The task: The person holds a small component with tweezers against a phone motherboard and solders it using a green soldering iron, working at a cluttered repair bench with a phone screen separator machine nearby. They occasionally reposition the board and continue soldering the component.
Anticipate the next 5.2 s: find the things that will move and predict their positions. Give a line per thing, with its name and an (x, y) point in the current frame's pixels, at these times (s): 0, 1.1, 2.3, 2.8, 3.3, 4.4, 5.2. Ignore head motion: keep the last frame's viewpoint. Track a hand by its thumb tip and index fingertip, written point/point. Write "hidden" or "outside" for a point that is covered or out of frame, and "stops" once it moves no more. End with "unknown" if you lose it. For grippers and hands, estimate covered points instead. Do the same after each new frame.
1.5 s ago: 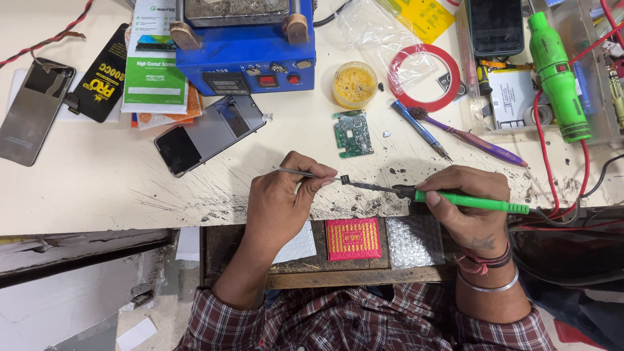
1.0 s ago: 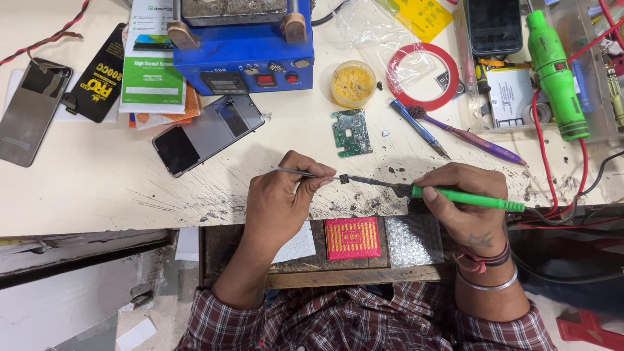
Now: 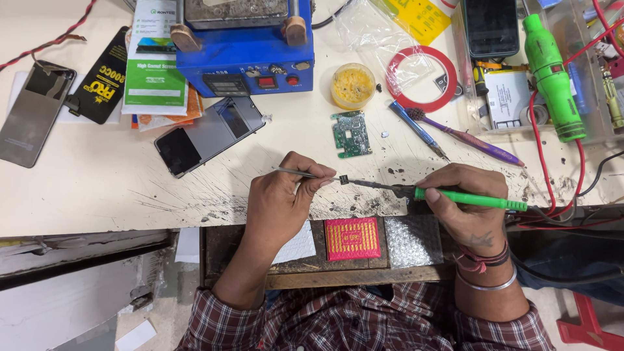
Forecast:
green soldering iron: (449, 197) (448, 195) (439, 191) (439, 186) (447, 182) (437, 178) (439, 177)
metal tweezers: (304, 174) (304, 174) (302, 170) (301, 164) (308, 163) (306, 161) (299, 154)
left hand: (324, 175)/(316, 171) (325, 175)/(316, 172) (323, 172)/(315, 169) (321, 167)/(311, 167) (325, 164)/(315, 162) (321, 166)/(312, 162) (321, 160)/(309, 153)
right hand: (430, 190)/(426, 184) (430, 188)/(427, 183) (424, 186)/(420, 183) (424, 182)/(420, 179) (431, 178)/(426, 175) (423, 175)/(418, 174) (427, 174)/(420, 171)

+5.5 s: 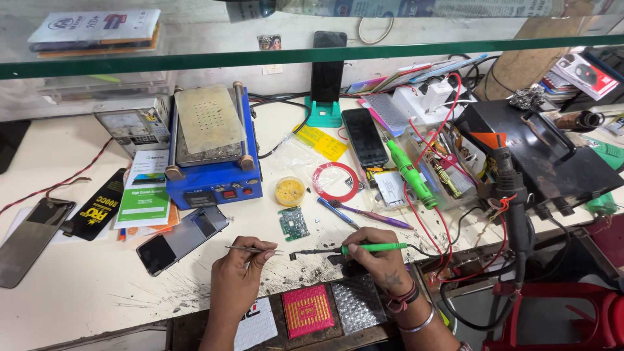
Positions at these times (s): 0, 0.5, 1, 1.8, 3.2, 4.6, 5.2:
green soldering iron: (360, 249) (360, 247) (365, 244) (366, 246) (366, 260) stops
metal tweezers: (253, 250) (258, 249) (269, 244) (266, 248) (264, 256) stops
left hand: (270, 251)/(262, 248) (274, 251)/(266, 248) (283, 251)/(275, 246) (282, 254)/(275, 249) (283, 257)/(274, 254) stops

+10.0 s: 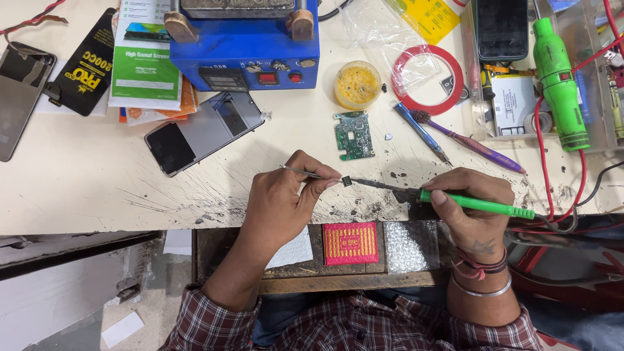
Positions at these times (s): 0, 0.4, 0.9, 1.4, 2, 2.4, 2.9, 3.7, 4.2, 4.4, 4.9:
green soldering iron: (451, 200) (452, 201) (451, 200) (447, 194) (441, 188) (439, 187) (438, 184) (443, 174) (443, 173) (445, 171) (456, 188)
metal tweezers: (309, 174) (310, 173) (310, 173) (313, 170) (311, 164) (313, 164) (309, 168) (304, 156) (298, 142) (303, 145) (300, 157)
small black chip: (346, 181) (347, 181) (346, 180) (347, 177) (343, 171) (341, 170) (344, 174) (341, 169) stops
left hand: (335, 180)/(326, 176) (335, 180)/(326, 176) (334, 179)/(328, 175) (335, 178)/(325, 170) (333, 172)/(322, 168) (333, 169)/(322, 166) (331, 172)/(323, 168) (323, 159)/(314, 157) (320, 143)/(311, 142) (316, 143)/(308, 143) (325, 159)/(313, 157)
right hand: (435, 191)/(432, 186) (434, 192)/(431, 187) (434, 192)/(431, 187) (434, 187)/(429, 185) (428, 183)/(421, 179) (427, 182)/(420, 178) (426, 178)/(420, 176) (433, 169)/(425, 168) (434, 167)/(426, 164) (435, 166)/(427, 163) (446, 179)/(438, 177)

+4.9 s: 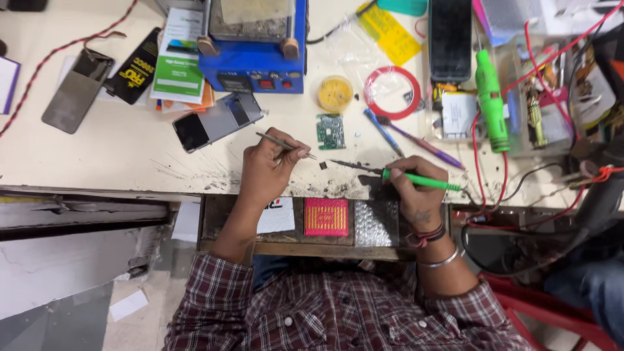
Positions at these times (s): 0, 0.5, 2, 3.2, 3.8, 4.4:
metal tweezers: (285, 145) (293, 150) (294, 159) stops
left hand: (304, 148)/(295, 146) (312, 155)/(300, 150) (312, 163)/(305, 156) stops
right hand: (396, 170)/(391, 169) (391, 173)/(387, 172) (386, 176)/(385, 174) stops

